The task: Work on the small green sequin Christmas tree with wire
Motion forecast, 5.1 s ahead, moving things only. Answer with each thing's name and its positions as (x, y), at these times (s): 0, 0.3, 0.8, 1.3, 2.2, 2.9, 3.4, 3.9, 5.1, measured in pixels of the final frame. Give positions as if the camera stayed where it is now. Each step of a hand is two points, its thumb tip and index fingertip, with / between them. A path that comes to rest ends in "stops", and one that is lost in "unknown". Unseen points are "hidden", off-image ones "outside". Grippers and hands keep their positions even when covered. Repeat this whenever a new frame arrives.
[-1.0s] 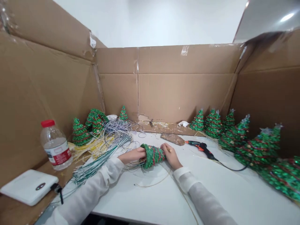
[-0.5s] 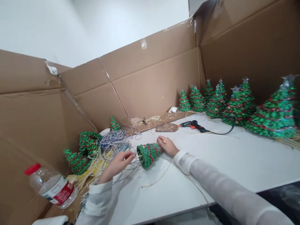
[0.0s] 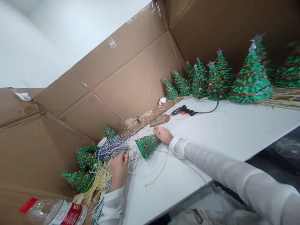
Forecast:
small green sequin Christmas tree: (147, 146) (148, 144) (148, 140) (149, 141) (148, 138) (147, 136) stops
small yellow-handled tool: (157, 131) (159, 129) (160, 128) (161, 127) (160, 132) (162, 130) (164, 129) (165, 128) (162, 130)
left hand: (127, 155)/(127, 155) (123, 154)/(125, 154) (152, 156)/(157, 151) (158, 152)/(159, 151) (146, 148)/(149, 148) (149, 149)/(151, 149) (149, 150)/(152, 151) stops
right hand: (154, 129)/(154, 133) (156, 127)/(155, 129) (155, 126)/(154, 128) (156, 124)/(156, 128) (155, 130)/(156, 132) (156, 126)/(156, 128) (157, 125)/(160, 135) (157, 125)/(161, 135) (158, 130)/(159, 130)

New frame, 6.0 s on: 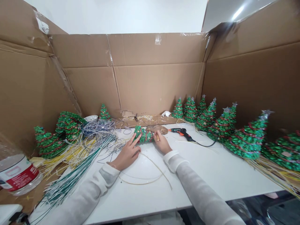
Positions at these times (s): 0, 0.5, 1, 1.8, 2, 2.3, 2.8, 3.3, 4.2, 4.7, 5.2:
small yellow-handled tool: (157, 137) (157, 137) (157, 137) (157, 137) (159, 136) (157, 141) (149, 152) (147, 153) (145, 153) (148, 150) (149, 148)
long pale yellow wire: (144, 183) (144, 183) (144, 183) (144, 183) (144, 184) (142, 169) (118, 181) (119, 184) (114, 200) stops
pale yellow wire: (158, 167) (158, 167) (158, 167) (158, 167) (154, 160) (143, 144) (124, 167) (133, 170) (127, 147) (125, 156) (125, 156)
left hand: (138, 151)/(139, 153) (138, 151)/(140, 153) (138, 152)/(140, 153) (137, 148)/(139, 149) (133, 143)/(135, 143) (124, 137)/(124, 136) (133, 143)/(135, 147) (133, 146)/(135, 148) (136, 147)/(138, 148) (139, 147)/(140, 150) (139, 147)/(139, 149)
right hand: (154, 135)/(154, 136) (154, 135)/(154, 136) (154, 135)/(154, 136) (154, 135)/(154, 137) (156, 133)/(156, 135) (152, 134)/(152, 138) (141, 145)/(140, 148) (144, 146)/(136, 140) (139, 148)/(139, 151) (142, 144)/(142, 148) (143, 144)/(145, 150)

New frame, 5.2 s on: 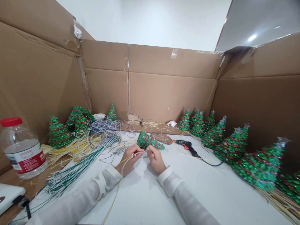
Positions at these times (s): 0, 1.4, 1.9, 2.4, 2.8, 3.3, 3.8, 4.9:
pale yellow wire: (129, 159) (143, 174) (144, 167) (134, 163) (141, 154) (142, 150) (141, 150) (135, 143)
left hand: (143, 152)/(143, 154) (147, 164)/(149, 166) (146, 164)/(150, 165) (145, 159)/(147, 162) (142, 154)/(146, 156) (140, 151)/(143, 150) (140, 151)/(142, 151) (136, 147)/(138, 143)
right hand: (147, 149)/(149, 156) (149, 146)/(145, 145) (154, 143)/(151, 141) (145, 149)/(140, 146) (150, 145)/(147, 145) (147, 149)/(142, 148) (144, 151)/(139, 153) (148, 147)/(147, 149)

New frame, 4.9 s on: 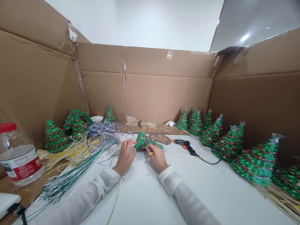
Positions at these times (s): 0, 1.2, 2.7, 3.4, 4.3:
small yellow-handled tool: (150, 154) (154, 151) (155, 150) (152, 152) (148, 158)
left hand: (134, 148)/(137, 145) (136, 152)/(140, 146) (136, 152)/(142, 148) (137, 150)/(140, 147) (139, 150)/(137, 158)
right hand: (147, 148)/(145, 150) (151, 144)/(148, 146) (153, 143)/(151, 145) (149, 146)/(148, 148) (143, 152)/(141, 154)

